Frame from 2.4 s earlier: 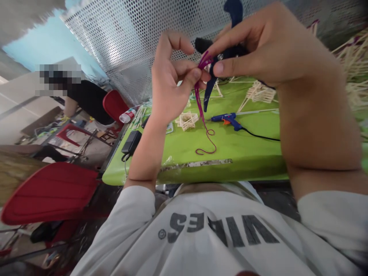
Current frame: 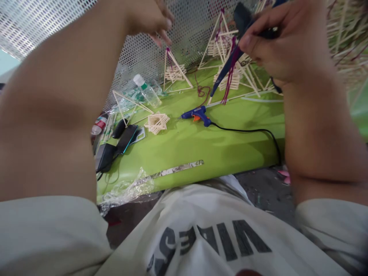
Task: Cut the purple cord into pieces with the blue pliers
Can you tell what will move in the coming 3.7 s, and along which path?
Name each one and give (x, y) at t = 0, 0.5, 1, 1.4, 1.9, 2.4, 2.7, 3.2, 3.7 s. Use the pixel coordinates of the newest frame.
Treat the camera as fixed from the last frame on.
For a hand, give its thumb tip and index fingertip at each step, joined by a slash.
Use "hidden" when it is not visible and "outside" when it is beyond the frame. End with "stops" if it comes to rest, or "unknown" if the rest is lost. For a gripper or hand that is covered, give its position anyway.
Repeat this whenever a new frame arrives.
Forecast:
blue pliers: (244, 40) (178, 95) (169, 112) (178, 117) (180, 123) (186, 127) (186, 130) (182, 136) (182, 136)
bunch of purple cord pieces: (231, 67) (173, 122) (153, 130) (144, 149) stops
wooden stick: hidden hidden hidden hidden hidden hidden (85, 114) (182, 90) (186, 99)
left hand: (166, 25)/(170, 17) (184, 130)/(170, 112) (160, 132)/(158, 134) (132, 122)/(129, 119) unknown
right hand: (237, 49)/(237, 44) (168, 108)/(172, 113) (163, 116)/(168, 112) (177, 119)/(176, 108) (180, 125)/(179, 121) (186, 125)/(185, 124) (186, 129)/(187, 127) (161, 99)/(174, 105) (150, 130)/(169, 133)

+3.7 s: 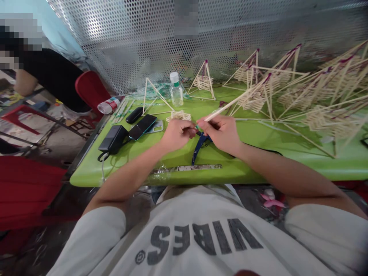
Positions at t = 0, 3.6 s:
wooden stick: (227, 107) (203, 120)
left hand: (193, 131)/(194, 136) (169, 149)/(186, 148)
right hand: (191, 123)/(199, 131) (197, 111)/(204, 114)

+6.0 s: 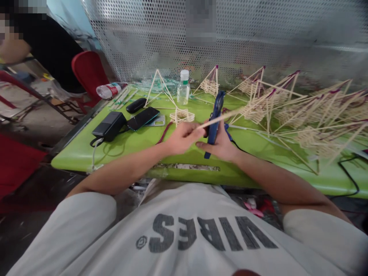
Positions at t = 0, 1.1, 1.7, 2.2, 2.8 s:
blue pliers: hidden (213, 117) (210, 121) (206, 124) (202, 128)
wooden stick: (233, 113) (207, 75) (222, 78) (217, 89) (213, 102)
left hand: (208, 129)/(196, 138) (190, 104)/(188, 113) (195, 112)/(187, 117) (193, 124)/(186, 126) (186, 103)/(185, 112)

